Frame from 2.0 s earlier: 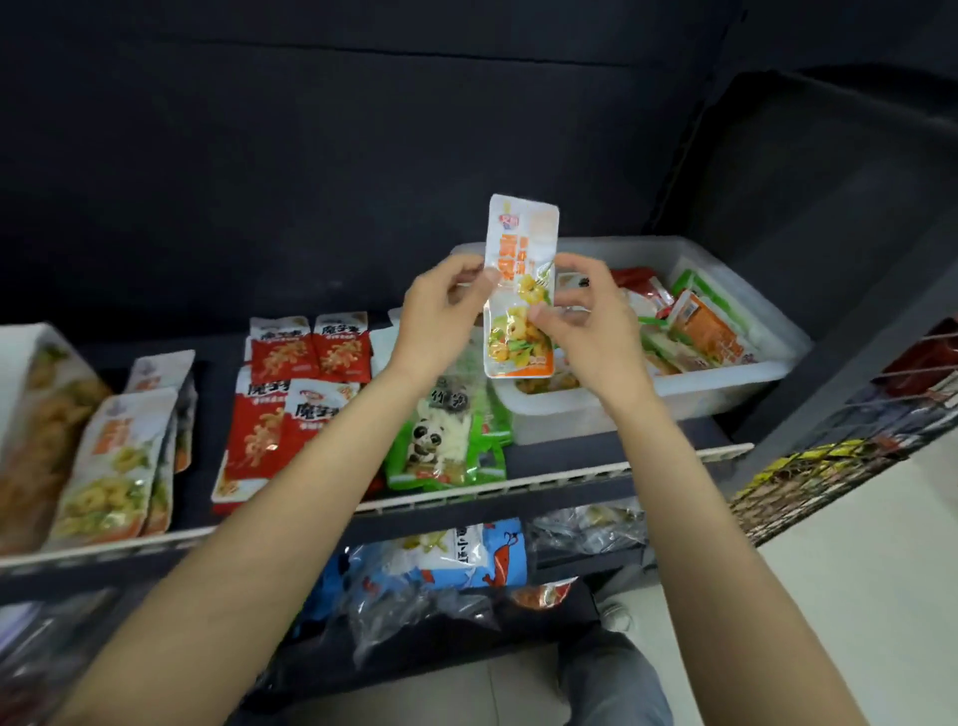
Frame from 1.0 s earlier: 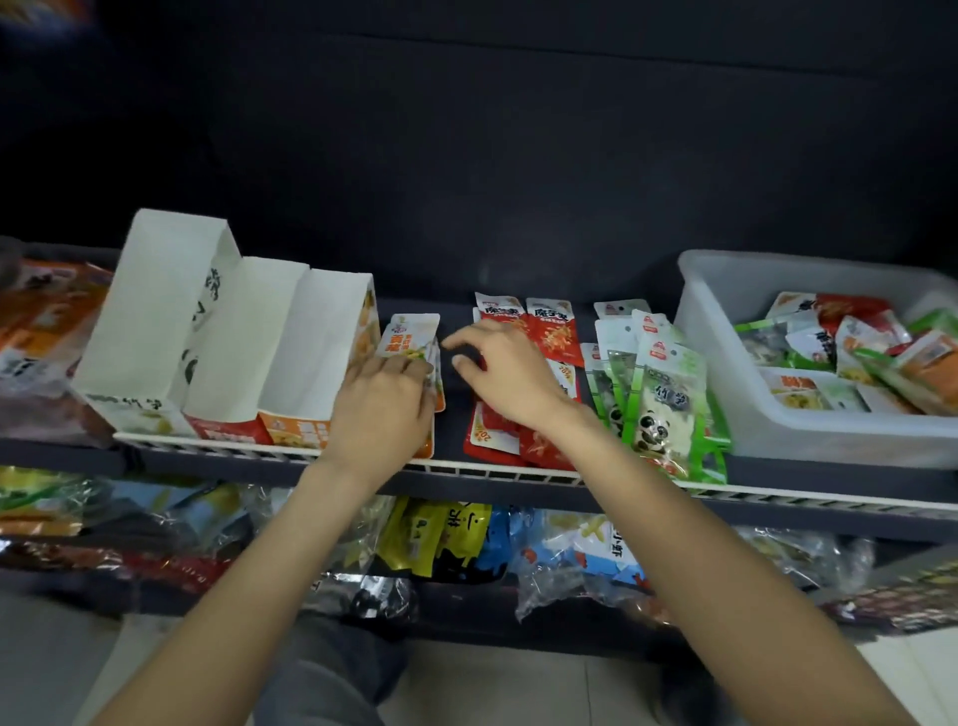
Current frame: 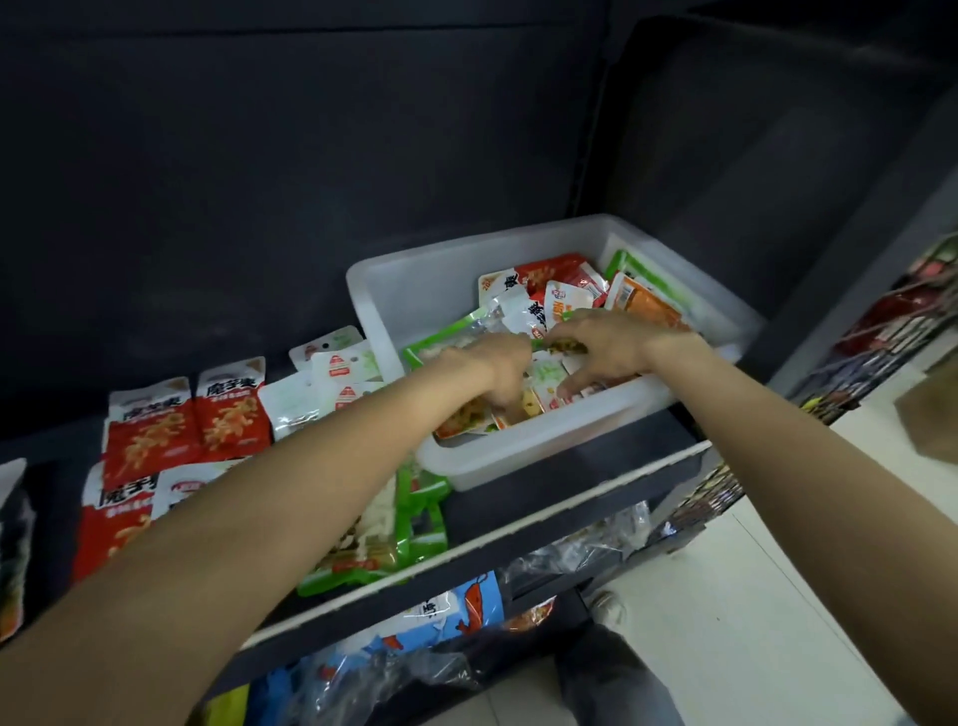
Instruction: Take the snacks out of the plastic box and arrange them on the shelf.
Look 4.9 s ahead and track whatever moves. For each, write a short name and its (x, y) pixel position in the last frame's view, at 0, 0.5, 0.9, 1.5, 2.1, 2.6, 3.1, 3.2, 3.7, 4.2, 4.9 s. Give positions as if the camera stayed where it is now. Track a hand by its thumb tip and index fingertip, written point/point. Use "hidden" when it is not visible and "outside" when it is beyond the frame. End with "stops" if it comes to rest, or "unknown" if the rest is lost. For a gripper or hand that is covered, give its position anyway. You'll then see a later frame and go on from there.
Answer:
white and orange snack pouch: (479, 407) (408, 265) (217, 439) outside outside (1, 649) stops
white and orange snack pouch: hidden (470, 404) (470, 404) (470, 404) (470, 404) (470, 404) (476, 305) (456, 289) (68, 489) outside (47, 501)
left hand: (524, 418)/(520, 370) (386, 306)/(381, 295) (166, 490)/(167, 453) outside outside (521, 378)/(520, 314) (484, 296)/(475, 286) (459, 274)/(453, 264) (83, 566)/(58, 484) outside (20, 469)/(71, 447)
right hand: (558, 394)/(540, 339) (502, 299)/(521, 232) (219, 460)/(230, 396) outside (46, 567)/(16, 538) (539, 368)/(528, 328) (519, 320)/(529, 289) (489, 314)/(505, 277) (114, 500)/(132, 441) (7, 594)/(40, 557) (146, 433)/(129, 428)

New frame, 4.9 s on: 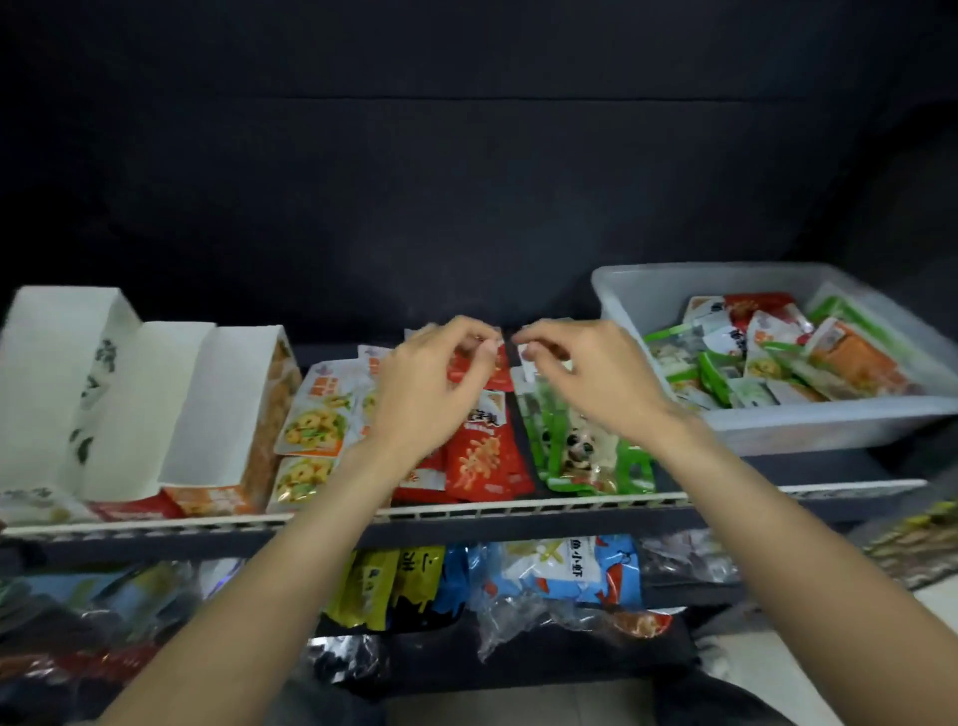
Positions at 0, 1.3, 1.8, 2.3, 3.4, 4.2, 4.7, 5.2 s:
green panda snack packet: (677, 352) (736, 245) (583, 335) (589, 365) (606, 357) (606, 357) hidden hidden
green panda snack packet: hidden hidden (825, 371) (825, 371) (800, 355) (606, 288) (573, 362) (584, 351)
left hand: (491, 337)/(495, 336) (727, 258)/(730, 247) (574, 404)/(562, 331) (596, 373)/(571, 351) (783, 394)/(786, 333) (575, 295)/(581, 303) (535, 386)/(538, 388) (539, 367)/(539, 355)
right hand: (528, 340)/(509, 336) (688, 314)/(735, 240) (571, 352)/(613, 291) (627, 362)/(620, 322) (795, 387)/(815, 381) (665, 317)/(650, 305) (548, 395)/(546, 362) (580, 358)/(552, 336)

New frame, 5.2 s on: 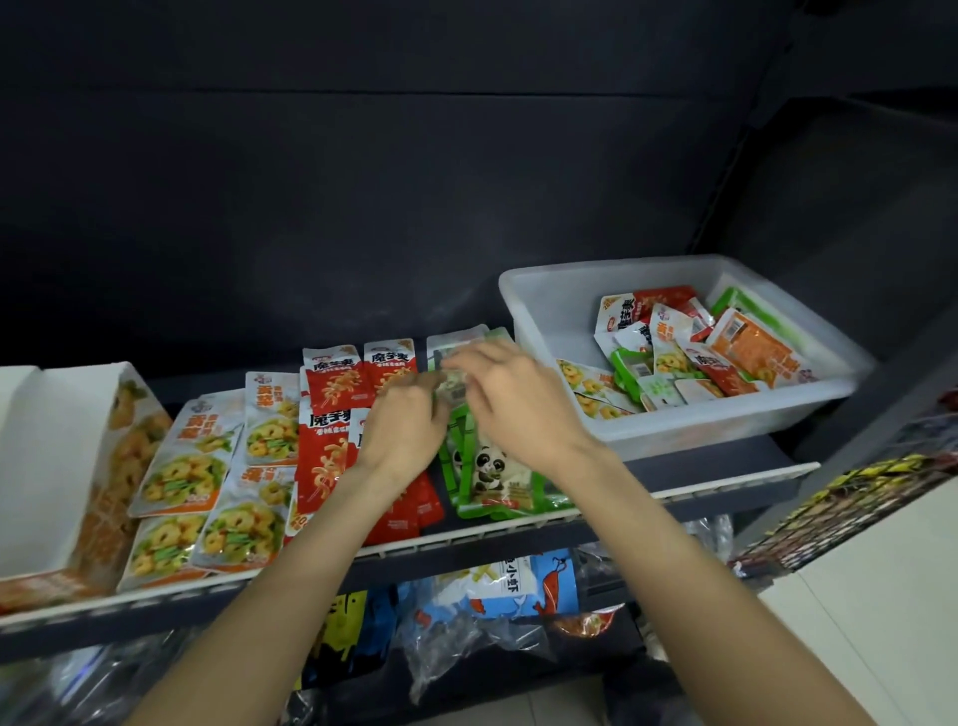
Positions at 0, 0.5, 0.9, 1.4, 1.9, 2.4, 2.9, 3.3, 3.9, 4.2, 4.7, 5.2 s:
green panda snack packet: (632, 367) (631, 363) (630, 361) (574, 269) (478, 400) (514, 410) stops
green panda snack packet: hidden hidden hidden hidden (653, 387) (651, 377) (650, 369) (647, 361) (519, 311) (455, 436) (469, 435) (467, 457)
left hand: (440, 385)/(441, 371) (657, 346)/(650, 311) (618, 338)/(613, 330) (523, 288)/(522, 286) (456, 402)/(471, 414) (526, 323)/(544, 308) (647, 370)/(631, 350) (620, 348)/(616, 318) (492, 374)/(463, 314) (452, 440)/(446, 405) (471, 445)/(477, 405) (644, 344)/(654, 320)
right hand: (475, 375)/(446, 353) (668, 340)/(652, 325) (656, 364)/(658, 339) (574, 291)/(577, 264) (494, 419)/(486, 399) (611, 333)/(588, 321) (652, 388)/(644, 338) (647, 388)/(651, 351) (526, 323)/(542, 282) (479, 422)/(468, 396) (514, 391)/(489, 373) (672, 370)/(662, 339)

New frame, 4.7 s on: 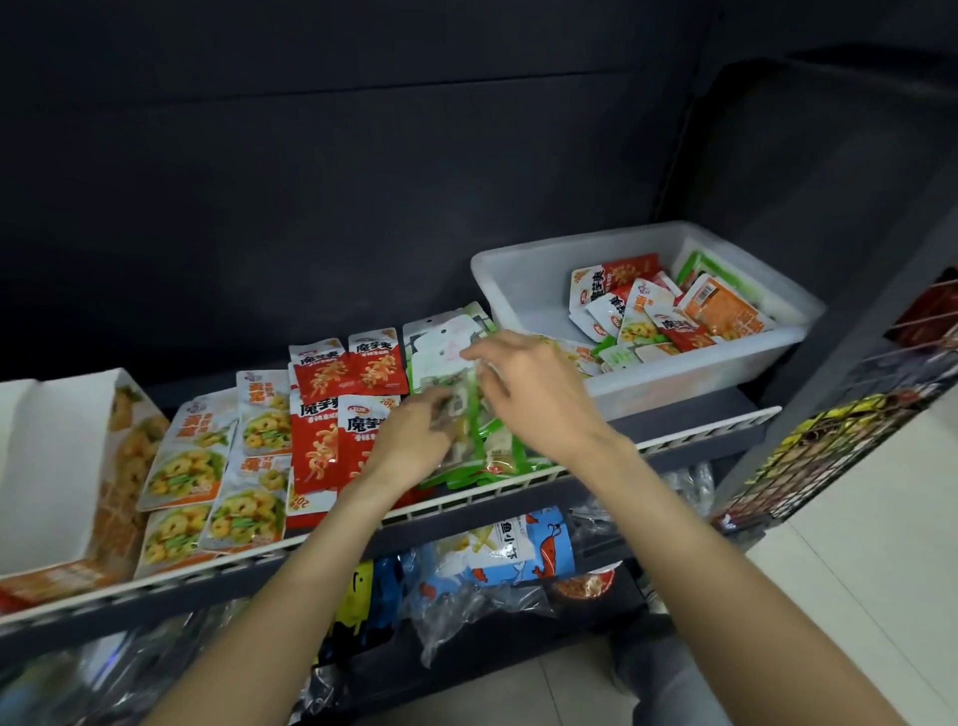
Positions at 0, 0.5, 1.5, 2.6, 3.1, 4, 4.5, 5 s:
green panda snack packet: (449, 407) (438, 429) stops
green panda snack packet: (626, 355) (626, 355) (542, 213) (492, 376) stops
white and orange snack pouch: (644, 314) (644, 314) (644, 314) (644, 314) (642, 314) (571, 243) (283, 393) (195, 446)
left hand: (454, 419)/(457, 381) (608, 309)/(617, 286) (495, 225)/(460, 207) (486, 326)/(505, 303) (647, 323)/(629, 303) (547, 265)/(555, 262) (250, 445)/(229, 405) (220, 484)/(208, 455)
right hand: (485, 361)/(462, 347) (639, 333)/(629, 305) (571, 221)/(571, 216) (532, 328)/(514, 319) (684, 314)/(671, 302) (598, 265)/(610, 233) (282, 422)/(301, 372) (237, 453)/(216, 432)

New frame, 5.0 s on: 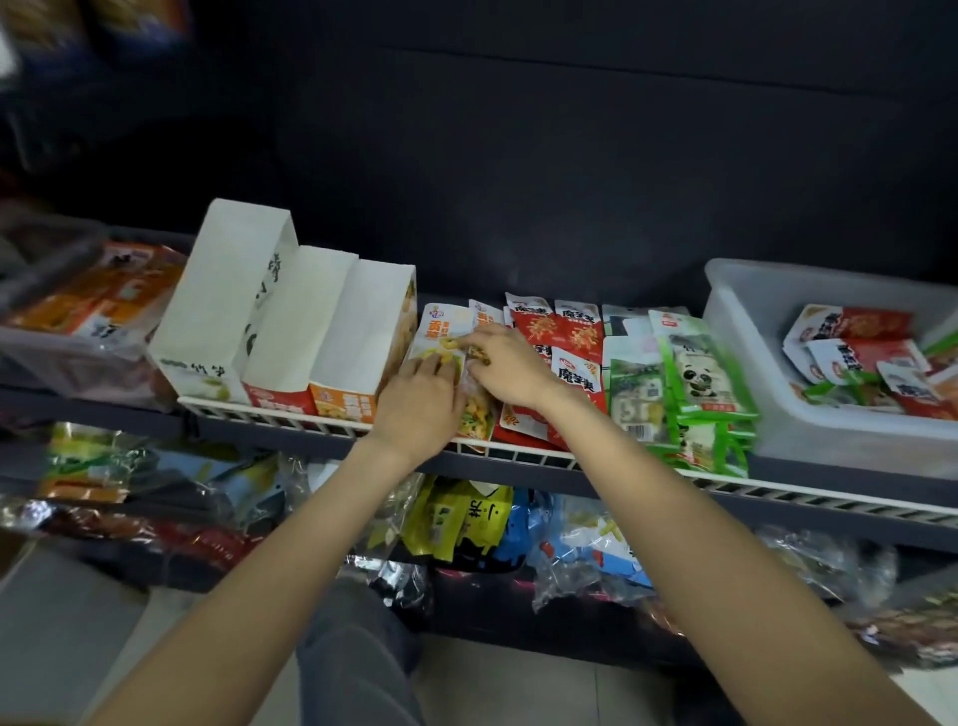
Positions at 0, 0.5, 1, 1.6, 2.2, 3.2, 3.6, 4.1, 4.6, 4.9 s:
white and orange snack pouch: (439, 344) (454, 328) stops
white and orange snack pouch: hidden hidden (752, 370) (799, 337) (642, 326) (432, 357) (426, 389) stops
white and orange snack pouch: hidden hidden (786, 402) (786, 402) (786, 402) (786, 402) (786, 402) (776, 402) (815, 267) (672, 308)
left hand: (463, 379)/(451, 355) (752, 327)/(751, 325) (790, 363)/(813, 330) (789, 329)/(791, 315) (625, 352)/(617, 321) (460, 387)/(450, 368) (793, 323)/(812, 316) (768, 378)/(774, 350) (782, 279)/(778, 260) (669, 338)/(645, 302)
right hand: (475, 361)/(458, 339) (773, 327)/(749, 317) (783, 402)/(787, 370) (866, 337)/(876, 321) (655, 330)/(668, 308) (503, 353)/(483, 328) (825, 341)/(820, 307) (778, 424)/(770, 387) (880, 288)/(884, 272) (683, 315)/(721, 266)

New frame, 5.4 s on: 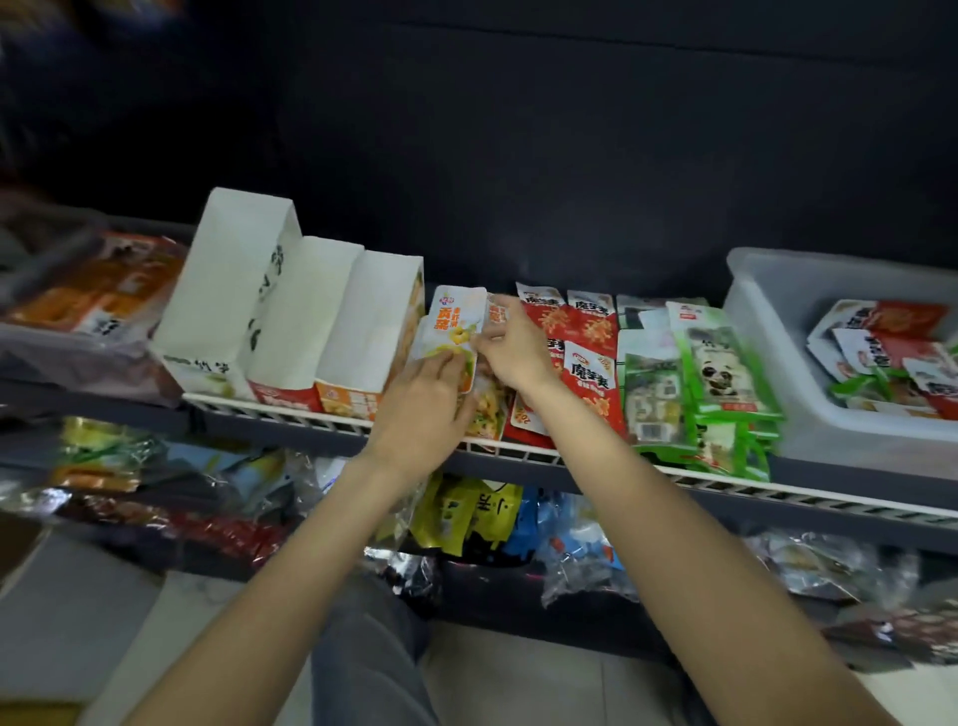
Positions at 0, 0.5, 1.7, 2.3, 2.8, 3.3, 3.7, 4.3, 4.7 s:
red konjac snack packet: (883, 317) (883, 317) (929, 285) (640, 295) (591, 345) (604, 338) stops
red konjac snack packet: (883, 350) (883, 350) (883, 350) (883, 350) (883, 350) (883, 350) (874, 351) (932, 269) (698, 305)
left hand: (479, 384)/(463, 344) (607, 341)/(607, 316) (931, 260)/(931, 266) (650, 340)/(635, 292) (590, 334)/(585, 313) (887, 312)/(896, 294) (860, 359)/(840, 329) (890, 222)/(887, 233) (678, 337)/(665, 296)
right hand: (474, 338)/(486, 301) (661, 328)/(645, 318) (942, 289)/(950, 280) (673, 300)/(662, 278) (627, 331)/(615, 321) (920, 347)/(894, 331) (887, 379)/(880, 323) outside/(940, 275) (703, 308)/(719, 282)

